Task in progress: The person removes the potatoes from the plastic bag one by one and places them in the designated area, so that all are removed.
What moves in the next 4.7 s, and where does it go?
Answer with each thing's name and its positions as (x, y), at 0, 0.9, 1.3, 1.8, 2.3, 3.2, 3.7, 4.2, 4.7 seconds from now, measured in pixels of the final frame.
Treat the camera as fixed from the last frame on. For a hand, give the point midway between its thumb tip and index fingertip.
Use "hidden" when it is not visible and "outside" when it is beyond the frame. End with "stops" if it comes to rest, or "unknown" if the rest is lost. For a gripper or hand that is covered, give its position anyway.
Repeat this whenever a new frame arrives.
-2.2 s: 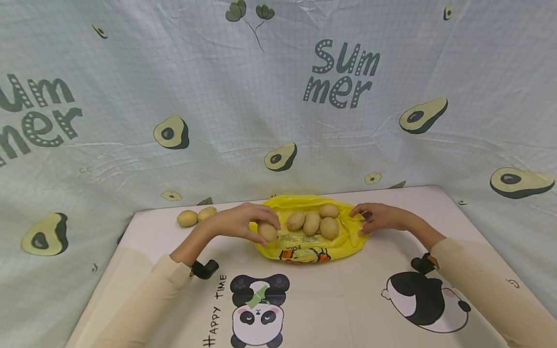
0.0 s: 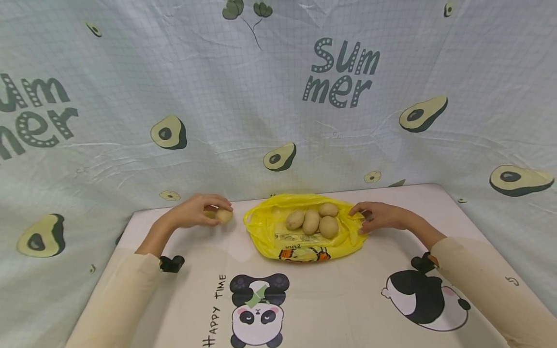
left hand: (223, 217) (225, 217) (225, 217) (224, 218) (225, 219) (223, 223) (225, 218) (225, 213) (244, 210)

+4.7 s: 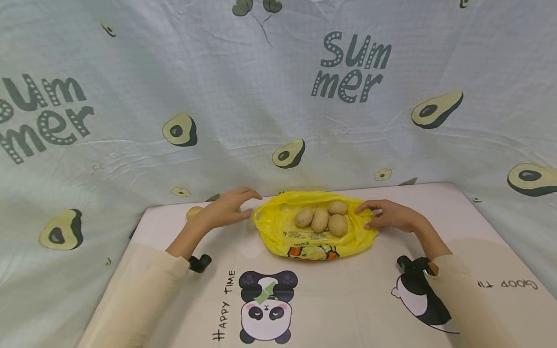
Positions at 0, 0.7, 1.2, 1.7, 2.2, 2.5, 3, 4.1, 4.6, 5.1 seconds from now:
oval yellow potato: (304, 217) (304, 217) (304, 217) (304, 217) (304, 216) (304, 217) (303, 217) (277, 226) (272, 224) (261, 222)
left hand: (254, 206) (284, 211) (294, 212) (304, 216) (305, 218) (306, 219) (303, 219) (282, 232) (278, 232) (266, 229)

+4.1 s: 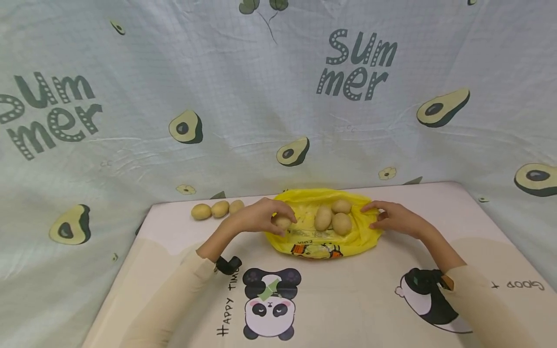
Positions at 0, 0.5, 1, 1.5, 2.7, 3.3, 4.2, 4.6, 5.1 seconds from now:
oval yellow potato: (281, 223) (277, 222) (266, 219) (254, 218) (221, 217) (209, 219) (201, 222) (200, 223) (195, 224)
left hand: (287, 230) (282, 229) (270, 227) (260, 226) (228, 225) (215, 225) (209, 226) (207, 227) (202, 225)

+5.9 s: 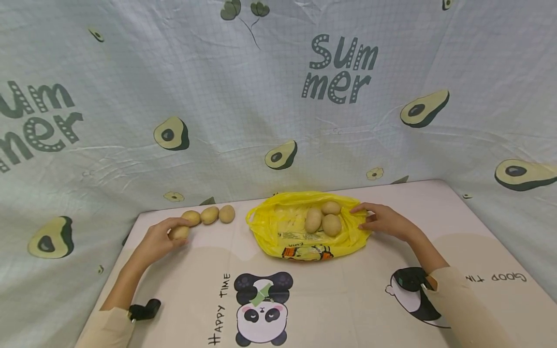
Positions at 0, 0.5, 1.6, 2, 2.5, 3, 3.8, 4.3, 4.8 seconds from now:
left hand: (185, 233) (185, 233) (182, 238) (186, 237) (189, 236) (185, 235) (179, 231) (184, 224) (219, 216)

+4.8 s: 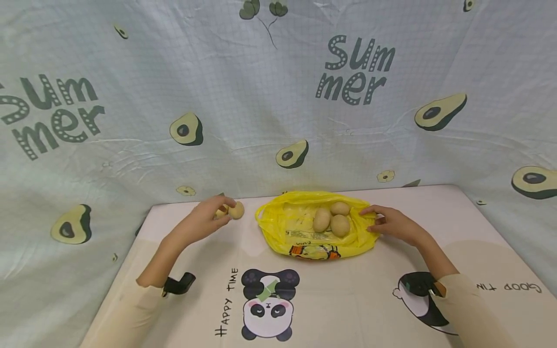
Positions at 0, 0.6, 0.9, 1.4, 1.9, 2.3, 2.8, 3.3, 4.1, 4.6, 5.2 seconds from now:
left hand: (230, 212) (265, 214) (273, 215) (285, 217) (300, 214) (309, 213) (316, 214) (323, 216) (323, 220) (323, 221) (317, 220)

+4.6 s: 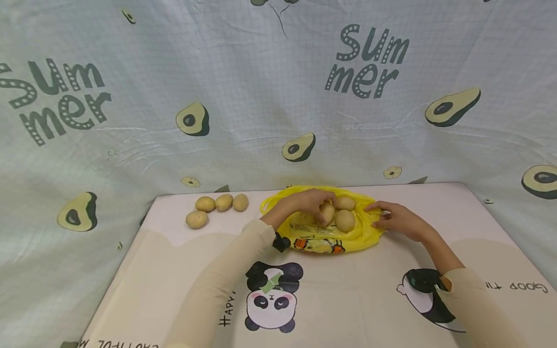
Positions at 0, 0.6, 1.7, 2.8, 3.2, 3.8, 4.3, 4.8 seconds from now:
long yellow potato: (326, 214) (324, 211) (317, 203) (297, 199) (292, 200) (281, 202) (267, 203) (259, 203)
left hand: (328, 216) (322, 215) (321, 204) (301, 202) (297, 203) (285, 205) (271, 205) (263, 204)

